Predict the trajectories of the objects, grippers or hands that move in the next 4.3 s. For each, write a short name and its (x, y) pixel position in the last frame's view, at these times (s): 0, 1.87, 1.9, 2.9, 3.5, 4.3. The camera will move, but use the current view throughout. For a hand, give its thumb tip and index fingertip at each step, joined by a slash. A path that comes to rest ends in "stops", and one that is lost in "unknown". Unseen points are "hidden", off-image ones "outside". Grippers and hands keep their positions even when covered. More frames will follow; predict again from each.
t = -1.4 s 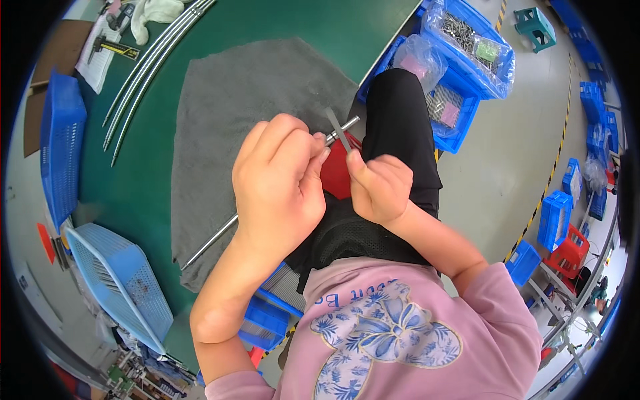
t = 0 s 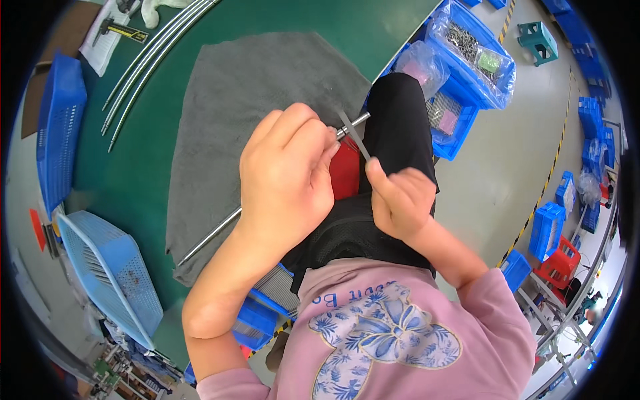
flat metal hand file: (359, 143) (338, 132) (347, 147) (328, 131) (325, 121) (355, 169)
left hand: (323, 144)/(323, 143) (317, 147)/(314, 145) (316, 148)/(313, 146) (301, 139)/(302, 147) (310, 144)/(306, 145) (308, 147)/(304, 146)
right hand: (378, 176)/(365, 153) (361, 171)/(350, 149) (366, 177)/(355, 156) (363, 177)/(350, 147) (362, 171)/(346, 137) (381, 200)/(372, 178)

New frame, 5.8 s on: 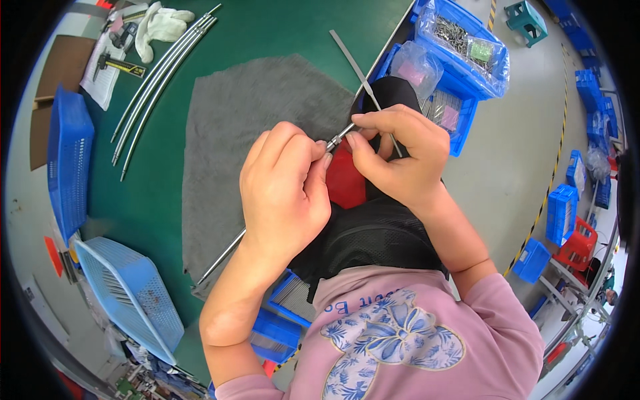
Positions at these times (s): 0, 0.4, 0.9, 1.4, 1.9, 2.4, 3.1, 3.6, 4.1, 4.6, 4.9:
long metal rod with collar: (277, 197) (278, 200) (276, 198) (288, 218) (288, 218) (284, 210) (270, 199) (272, 197) (272, 199) (276, 197) (278, 199)
flat metal hand file: (368, 90) (367, 94) (371, 89) (353, 126) (403, 99) (364, 109) (347, 136) (341, 145) (332, 138) (330, 126) (332, 126)
left hand: (317, 158)/(314, 157) (323, 160)/(320, 157) (320, 159)/(314, 158) (329, 184)/(327, 182) (334, 188)/(332, 185) (334, 174)/(329, 165) (315, 157)/(312, 153) (317, 156)/(314, 152) (320, 157)/(315, 159) stops
right hand: (353, 136)/(358, 121) (355, 136)/(362, 126) (361, 142)/(359, 110) (359, 175)/(353, 163) (383, 142)/(389, 134) (368, 150)/(362, 141) (371, 161)/(358, 154) (358, 176)/(351, 144) (383, 187)/(354, 155) stops

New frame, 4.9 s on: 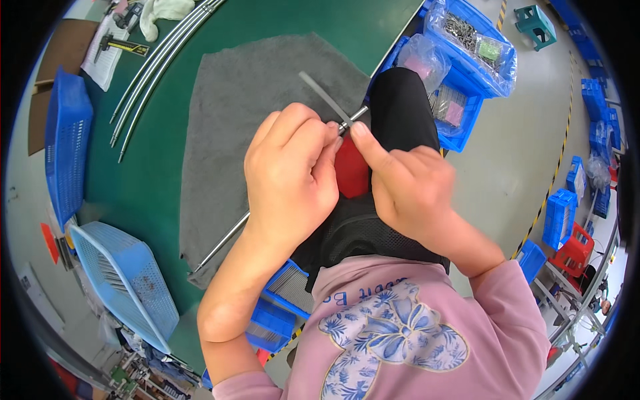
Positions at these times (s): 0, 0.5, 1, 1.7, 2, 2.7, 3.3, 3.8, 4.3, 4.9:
flat metal hand file: (339, 111) (347, 117) (356, 123) (356, 125) (358, 135) (343, 124) (333, 115) (337, 128) (343, 138) (320, 114)
right hand: (384, 178)/(359, 138) (368, 160)/(354, 137) (367, 155)/(355, 136) (387, 173)/(368, 143) (381, 180)/(363, 149) (385, 173)/(361, 139) (382, 175)/(357, 140) (355, 155)/(345, 141) (359, 155)/(350, 140) (355, 150)/(340, 131)

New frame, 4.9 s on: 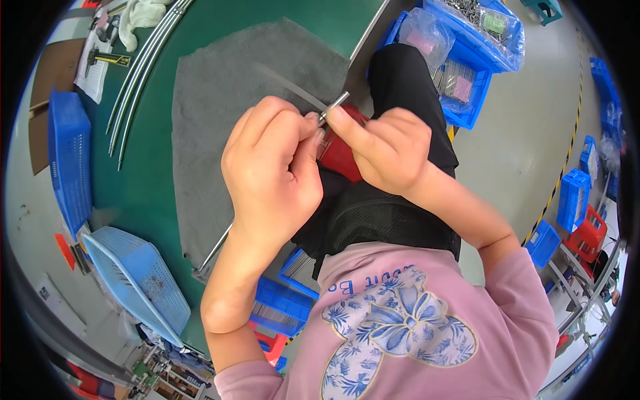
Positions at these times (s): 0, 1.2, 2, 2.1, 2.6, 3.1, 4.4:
flat metal hand file: (311, 99) (329, 114) (318, 108) (351, 129) (337, 121) (305, 97) (383, 138)
right hand: (353, 134)/(332, 116) (366, 148)/(346, 124) (361, 150)/(339, 130) (374, 157)/(353, 133) (367, 154)/(345, 133) (365, 151)/(339, 122) (393, 163)/(392, 146)

